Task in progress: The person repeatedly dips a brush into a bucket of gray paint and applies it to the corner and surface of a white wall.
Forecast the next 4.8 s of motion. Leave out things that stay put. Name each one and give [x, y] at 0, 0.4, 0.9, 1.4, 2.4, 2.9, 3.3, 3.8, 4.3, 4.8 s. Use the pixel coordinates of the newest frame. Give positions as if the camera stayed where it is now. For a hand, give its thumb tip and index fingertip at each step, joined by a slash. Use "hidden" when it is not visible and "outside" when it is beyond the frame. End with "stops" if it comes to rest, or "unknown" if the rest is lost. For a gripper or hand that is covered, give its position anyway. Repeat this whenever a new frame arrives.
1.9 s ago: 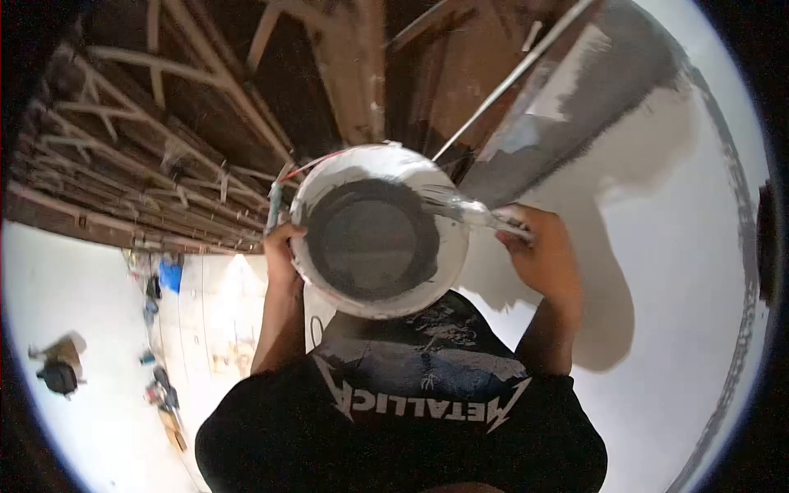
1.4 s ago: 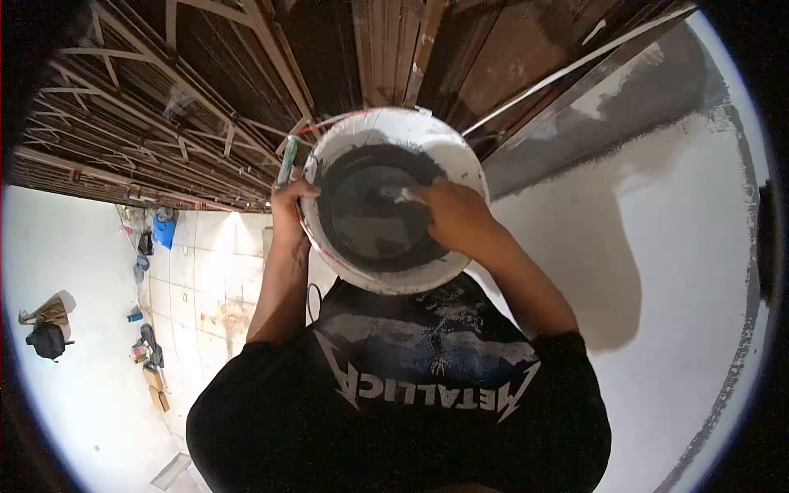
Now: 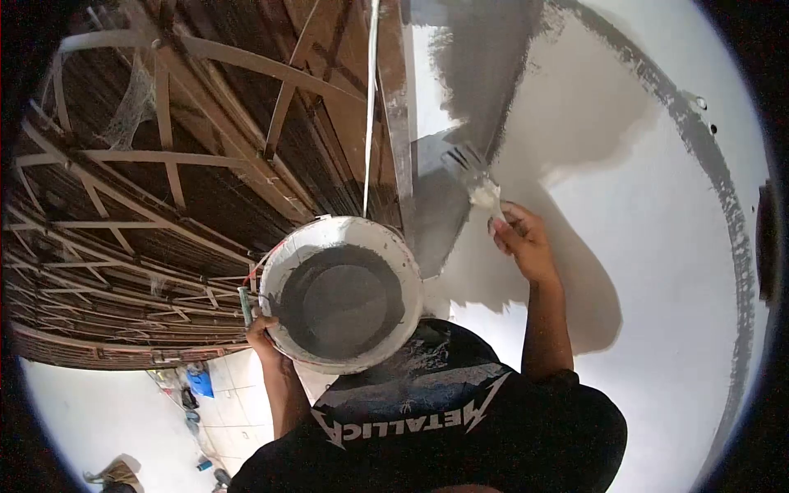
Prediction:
paintbrush: [481, 187] [494, 166] [481, 165] [477, 166] [463, 174] [455, 186] [449, 170] [451, 165] [460, 179] [496, 184]
left hand: [262, 314]/[271, 319] [265, 315]/[274, 320] [266, 316]/[274, 309] [263, 318]/[269, 305] [266, 313]/[270, 319] [266, 315]/[270, 313] [264, 320]/[268, 307] [268, 319]/[270, 310] [264, 318]/[270, 318] [265, 315]/[271, 303]
right hand: [498, 221]/[489, 207] [500, 196]/[503, 170] [489, 194]/[488, 174] [490, 197]/[486, 173] [474, 205]/[474, 182] [466, 214]/[470, 190] [457, 198]/[457, 177] [464, 198]/[462, 174] [471, 215]/[472, 186] [511, 216]/[514, 197]

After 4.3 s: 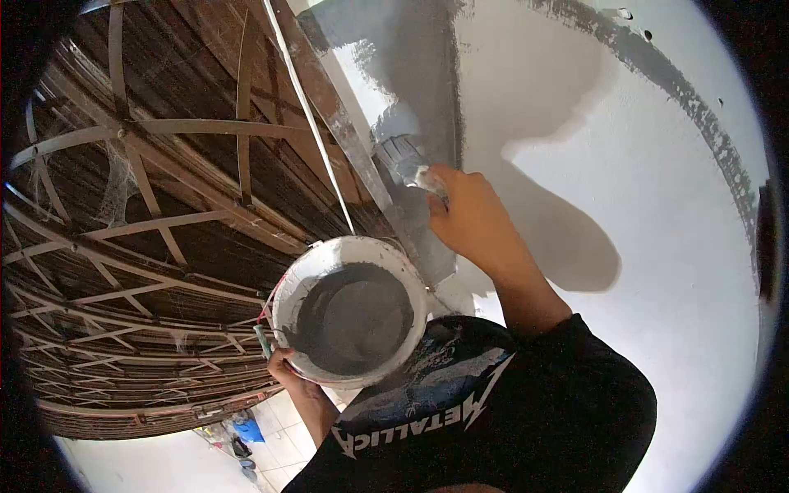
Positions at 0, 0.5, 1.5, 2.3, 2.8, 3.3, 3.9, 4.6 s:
paintbrush: [419, 175] [454, 170] [412, 168] [406, 147] [428, 135] [402, 131] [395, 126] [377, 99]
right hand: [438, 206]/[434, 178] [477, 196]/[476, 177] [437, 179]/[439, 177] [434, 168]/[427, 144] [457, 159]/[451, 136] [431, 154]/[422, 138] [423, 154]/[419, 131] [404, 131]/[398, 109]

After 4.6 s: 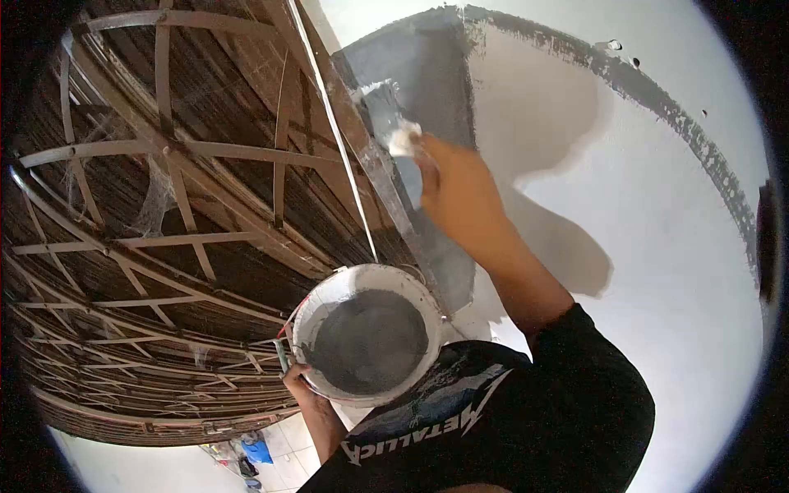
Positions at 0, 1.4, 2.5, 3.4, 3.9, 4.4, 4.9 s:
white paint bucket: [366, 335] [366, 333] [367, 333] [365, 336] [351, 344] stops
paintbrush: [401, 136] [386, 94] [429, 94] [421, 302] [377, 326] [338, 347] [337, 349]
right hand: [425, 164]/[419, 144] [420, 145]/[414, 109] [454, 121]/[450, 108] [454, 300]/[449, 288] [400, 321]/[390, 316] [361, 336]/[346, 342] [354, 349]/[352, 348]

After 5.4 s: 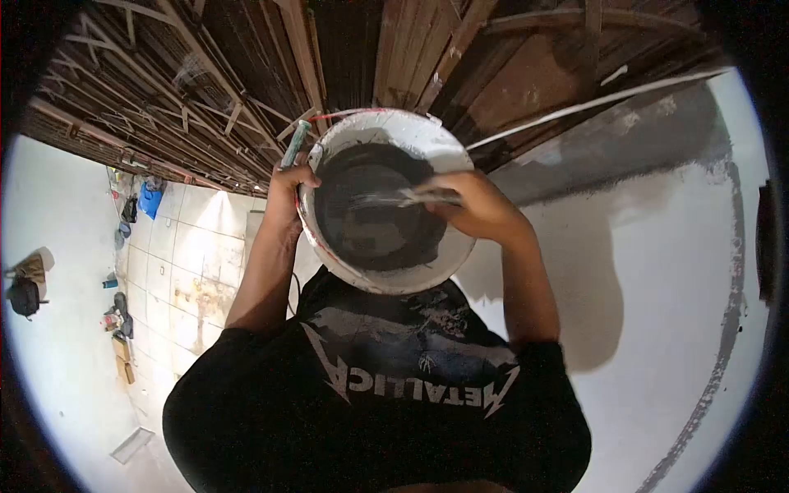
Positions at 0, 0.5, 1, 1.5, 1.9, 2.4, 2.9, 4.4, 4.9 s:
paintbrush: [404, 197] [596, 221] [666, 184] [676, 184] [688, 178] [687, 193] [687, 162] [693, 231] [730, 207]
left hand: [310, 178]/[311, 166] [292, 164]/[301, 186] [295, 164]/[301, 178] [298, 170]/[301, 179] [290, 161]/[297, 172] [295, 170]/[299, 177] [300, 175]/[302, 182] [290, 169]/[296, 172] [292, 170]/[296, 183]
right hand: [434, 203]/[426, 194] [600, 243]/[598, 228] [652, 213]/[669, 202] [651, 215]/[674, 197] [661, 215]/[678, 197] [676, 224]/[678, 215] [667, 195]/[677, 183] [680, 256]/[691, 240] [709, 238]/[723, 221]

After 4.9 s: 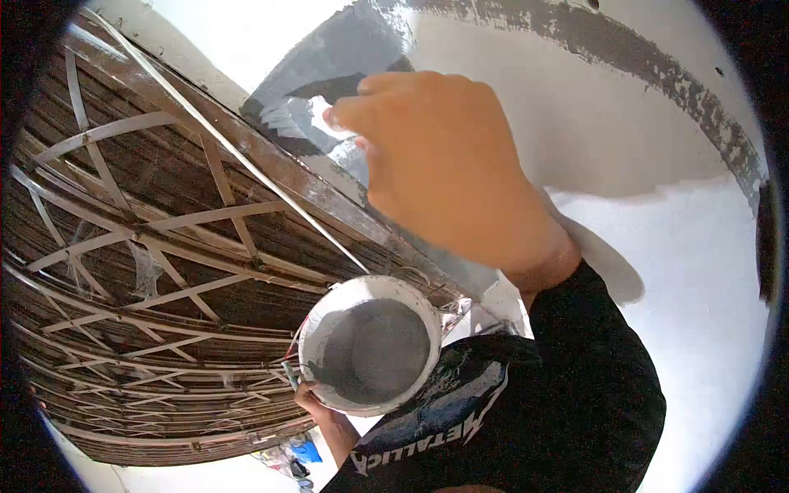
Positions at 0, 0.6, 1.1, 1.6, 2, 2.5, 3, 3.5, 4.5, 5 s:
paintbrush: [317, 117] [298, 140] [304, 161] [341, 143] [344, 160] [384, 138] [333, 140] [302, 139] [264, 166] [271, 148]
left hand: [308, 383]/[316, 387] [310, 382]/[316, 382] [312, 384]/[313, 367] [306, 378]/[315, 382] [317, 383]/[316, 374] [309, 378]/[322, 384] [315, 381]/[312, 374] [317, 383]/[316, 374] [304, 377]/[316, 380] [313, 380]/[321, 384]
right hand: [376, 143]/[346, 118] [339, 182]/[345, 176] [354, 185]/[342, 171] [374, 160]/[373, 146] [373, 183]/[374, 164] [422, 178]/[424, 161] [378, 124]/[395, 147] [412, 65]/[378, 130] [282, 140]/[331, 170] [287, 134]/[340, 160]

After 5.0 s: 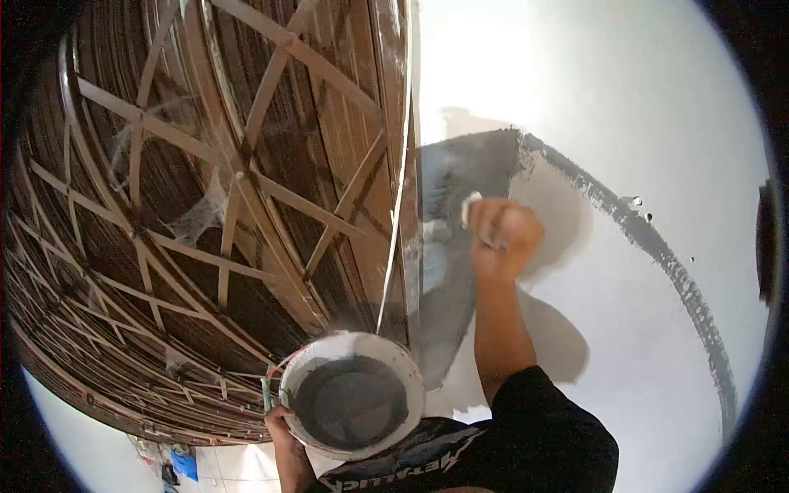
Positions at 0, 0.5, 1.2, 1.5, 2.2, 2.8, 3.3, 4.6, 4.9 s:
paintbrush: [469, 210] [469, 206] [477, 214] [550, 256] [477, 262] [488, 199] [472, 274] [443, 303] [461, 294]
right hand: [514, 217]/[500, 245] [488, 232]/[483, 250] [509, 259]/[494, 252] [618, 356]/[572, 339] [521, 244]/[499, 260] [557, 228]/[517, 239] [501, 260]/[492, 281] [460, 304]/[448, 319] [468, 292]/[464, 309]

